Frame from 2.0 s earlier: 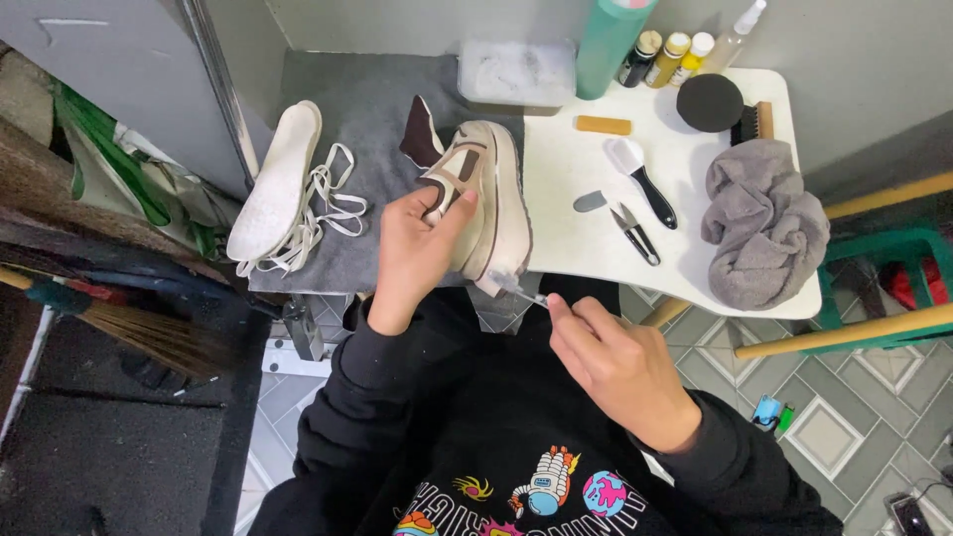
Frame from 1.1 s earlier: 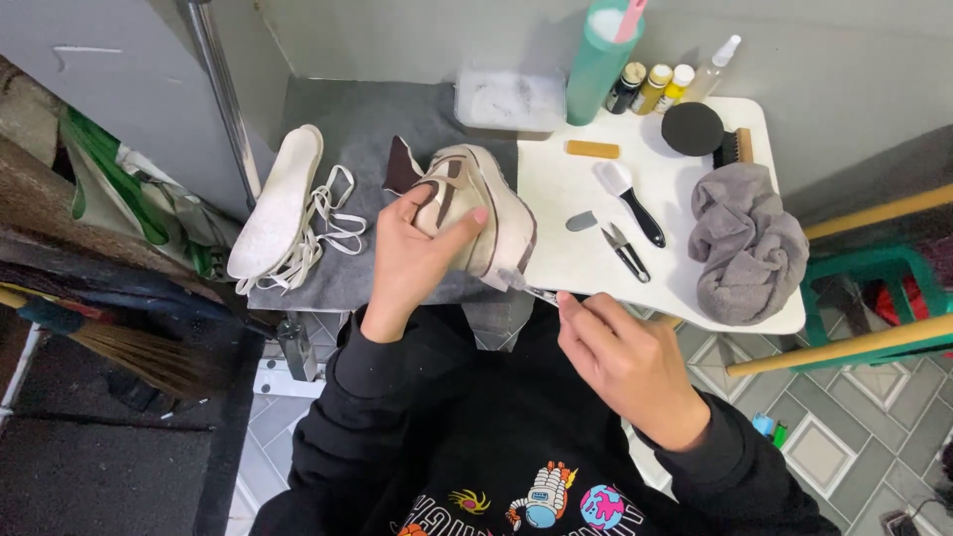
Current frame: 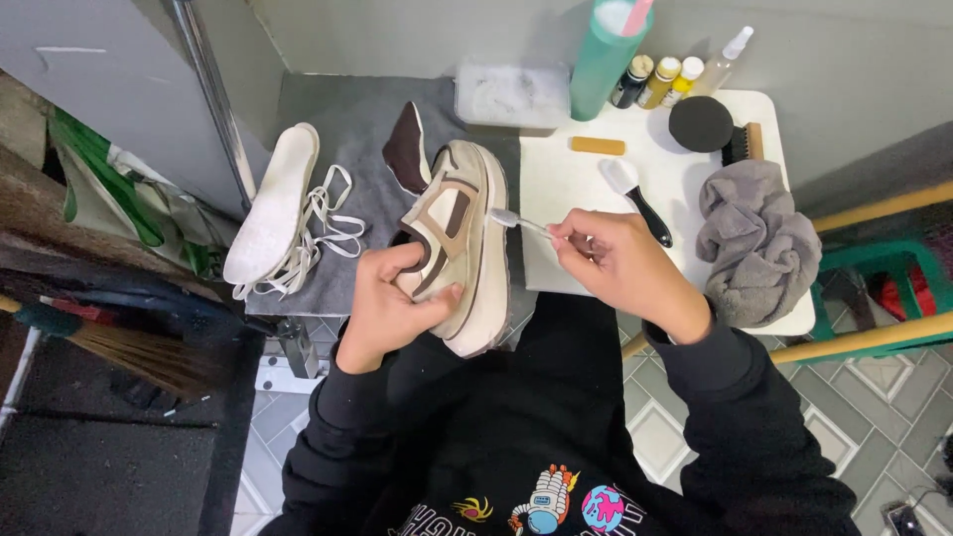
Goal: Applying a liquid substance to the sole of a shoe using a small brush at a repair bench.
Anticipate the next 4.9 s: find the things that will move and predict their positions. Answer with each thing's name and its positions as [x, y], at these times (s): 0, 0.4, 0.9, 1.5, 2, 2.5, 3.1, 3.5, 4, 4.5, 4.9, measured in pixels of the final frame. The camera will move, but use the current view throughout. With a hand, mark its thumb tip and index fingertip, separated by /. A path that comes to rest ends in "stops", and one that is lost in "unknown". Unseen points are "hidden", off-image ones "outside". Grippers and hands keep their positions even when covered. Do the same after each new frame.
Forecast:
beige and brown sneaker: [459, 243] [456, 239] [464, 251] [468, 246] [459, 221] [450, 200] [482, 205] [492, 209] [466, 174] [430, 152] [417, 127]
clear-handled toothbrush: [542, 231] [558, 217] [540, 242] [558, 270] [545, 315] [553, 313] [593, 282] [615, 278] [614, 260] [538, 217] [525, 190]
left hand: [452, 282]/[410, 297] [449, 284]/[408, 300] [452, 292]/[411, 303] [457, 292]/[414, 300] [452, 259]/[414, 279] [455, 226]/[427, 257] [504, 231]/[464, 201] [504, 228]/[474, 196] [457, 150]/[435, 128] [412, 121]/[397, 116] [385, 93]/[390, 130]
right hand: [561, 245]/[554, 247] [576, 231]/[568, 235] [558, 257]/[555, 267] [578, 282]/[572, 292] [572, 321]/[567, 335] [571, 327]/[569, 339] [602, 298]/[603, 292] [624, 297]/[624, 288] [624, 275]/[622, 269] [546, 228]/[545, 224] [539, 196]/[535, 190]

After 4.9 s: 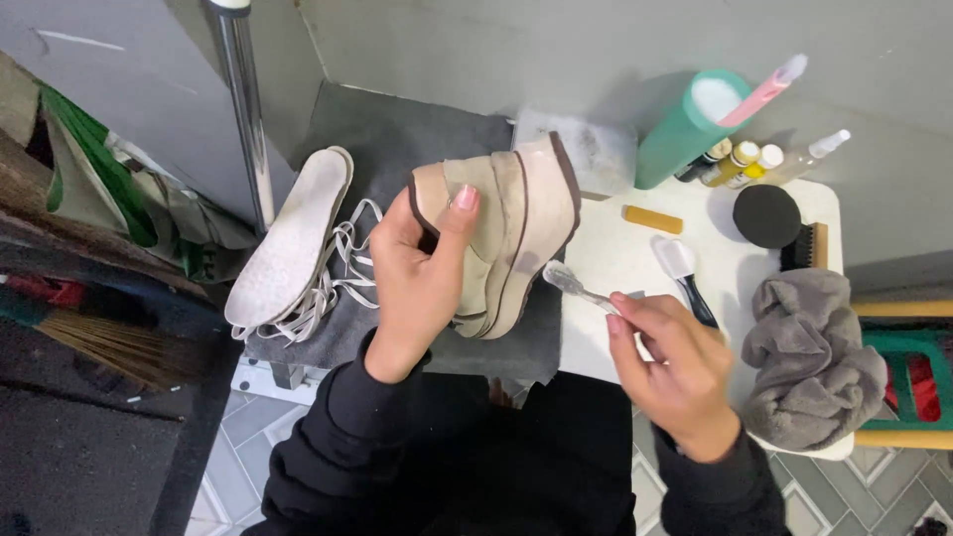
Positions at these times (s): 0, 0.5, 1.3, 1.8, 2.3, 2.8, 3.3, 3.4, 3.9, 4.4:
beige and brown sneaker: [499, 231] [507, 238] [509, 262] [516, 270] [523, 265] [509, 262] [515, 269] [515, 271] [502, 267] [500, 265]
clear-handled toothbrush: [599, 301] [572, 305] [559, 332] [554, 353] [592, 326] [572, 340] [580, 347] [591, 348] [571, 356] [578, 340]
left hand: [468, 186]/[464, 226] [490, 201]/[470, 229] [491, 203]/[477, 226] [501, 209]/[490, 228] [501, 206]/[479, 239] [483, 207]/[457, 249] [487, 211]/[460, 254] [488, 217]/[461, 255] [465, 210]/[452, 254] [460, 215]/[451, 249]
right hand: [614, 311]/[612, 305] [605, 307]/[600, 317] [583, 344]/[579, 361] [576, 361]/[574, 377] [615, 346]/[609, 346] [600, 346]/[596, 357] [612, 358]/[605, 366] [619, 361]/[615, 371] [597, 365]/[588, 369] [601, 348]/[596, 358]

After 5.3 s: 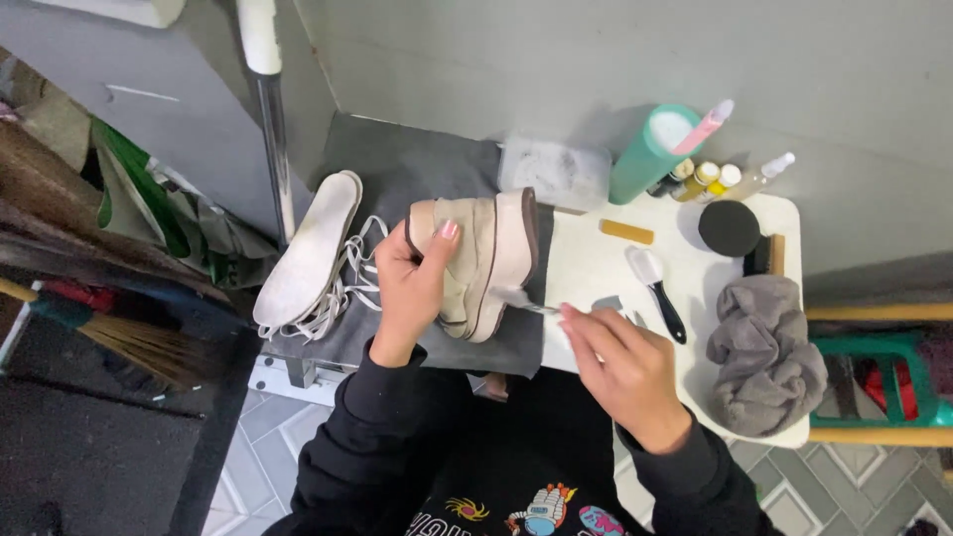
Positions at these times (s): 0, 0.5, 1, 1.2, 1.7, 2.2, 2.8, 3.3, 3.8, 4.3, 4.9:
clear-handled toothbrush: [546, 310] [546, 312] [534, 327] [537, 325] [523, 346] [527, 338] [520, 342] [515, 349] [536, 321] [539, 297] [555, 287]
left hand: [446, 227]/[441, 251] [448, 226]/[444, 245] [449, 218]/[444, 243] [450, 207]/[445, 233] [448, 201]/[442, 233] [443, 207]/[439, 238] [438, 208]/[434, 238] [440, 206]/[436, 236] [441, 209]/[436, 238] [445, 210]/[439, 240] [448, 212]/[444, 241]
right hand: [566, 319]/[560, 320] [568, 322]/[564, 329] [553, 336]/[544, 342] [553, 336]/[550, 345] [540, 350]/[536, 359] [540, 347]/[537, 353] [535, 351]/[531, 352] [529, 358]/[522, 351] [555, 333]/[547, 330] [565, 303]/[555, 308] [582, 297]/[576, 305]

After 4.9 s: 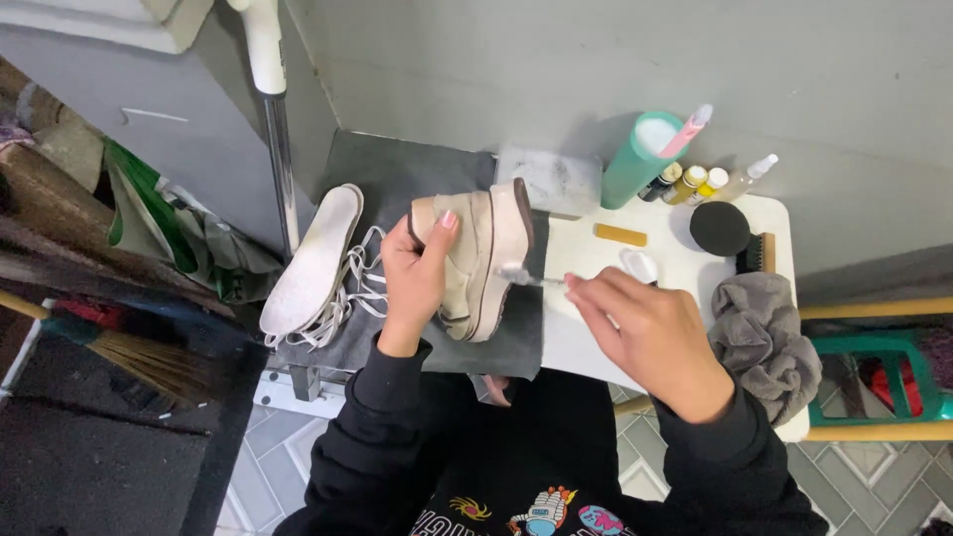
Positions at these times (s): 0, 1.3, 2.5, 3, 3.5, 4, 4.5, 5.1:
beige and brown sneaker: [476, 253] [464, 253] [456, 249] [455, 246] [453, 245] [452, 252] stops
clear-handled toothbrush: [551, 283] [531, 345] [522, 345] [521, 303] [604, 223] [571, 185] [572, 187] [584, 219]
left hand: [448, 216]/[444, 244] [428, 209]/[425, 239] [427, 202]/[425, 233] [418, 200]/[417, 227] [414, 202]/[414, 232] [415, 214]/[414, 245] [419, 214]/[417, 245] [432, 213]/[431, 251]
right hand: [577, 291]/[572, 300] [544, 349]/[544, 355] [538, 347]/[543, 355] [536, 311]/[546, 328] [618, 241]/[616, 237] [581, 192]/[585, 197] [585, 190]/[586, 194] [589, 234]/[587, 225]

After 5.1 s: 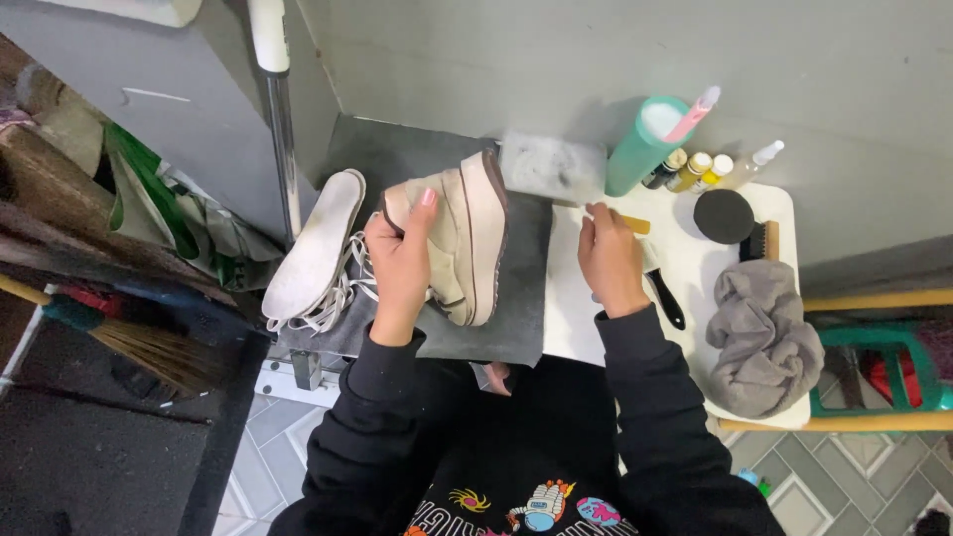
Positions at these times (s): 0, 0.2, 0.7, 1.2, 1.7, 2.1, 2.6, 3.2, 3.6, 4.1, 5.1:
beige and brown sneaker: [459, 235] [454, 236] [460, 244] [457, 237] [469, 244] [468, 261] [450, 249] stops
clear-handled toothbrush: [585, 205] [586, 208] [590, 212] [590, 214] [596, 219] [582, 253] [542, 293] [499, 308] [529, 275] [520, 299] [540, 312]
left hand: [433, 196]/[431, 234] [430, 199]/[430, 235] [436, 211]/[436, 246] [425, 184]/[407, 203] [430, 176]/[415, 174] [399, 191]/[421, 204] [396, 196]/[415, 205] [397, 201]/[416, 208] [395, 206]/[414, 211] [398, 203]/[417, 207] [402, 208]/[422, 211]
right hand: [590, 221]/[588, 212] [593, 224]/[592, 217] [597, 227]/[595, 219] [598, 229]/[597, 219] [601, 233]/[601, 224] [597, 273]/[590, 257] [554, 311]/[548, 293] [509, 323]/[508, 333] [537, 293]/[537, 306] [524, 314]/[526, 331] [551, 328]/[549, 338]

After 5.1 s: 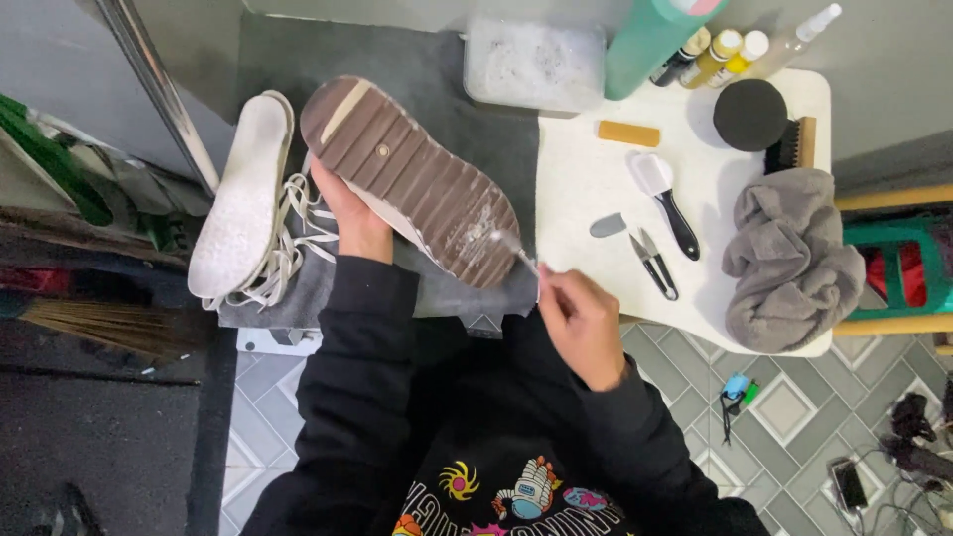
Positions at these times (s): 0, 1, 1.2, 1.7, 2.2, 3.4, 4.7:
clear-handled toothbrush: [527, 261] [524, 270] [505, 301] [519, 265] [518, 236] [455, 240] [419, 208]
left hand: [345, 139]/[372, 140] [363, 139]/[392, 138] [365, 137]/[395, 138] [351, 141]/[380, 136] [336, 147]/[362, 137] [334, 126]/[362, 111] [340, 126]/[362, 110]
right hand: [541, 279]/[539, 291] [530, 302]/[525, 304] [509, 335]/[507, 338] [526, 286]/[523, 297] [524, 257]/[523, 265] [467, 262]/[462, 266] [431, 228]/[431, 237]

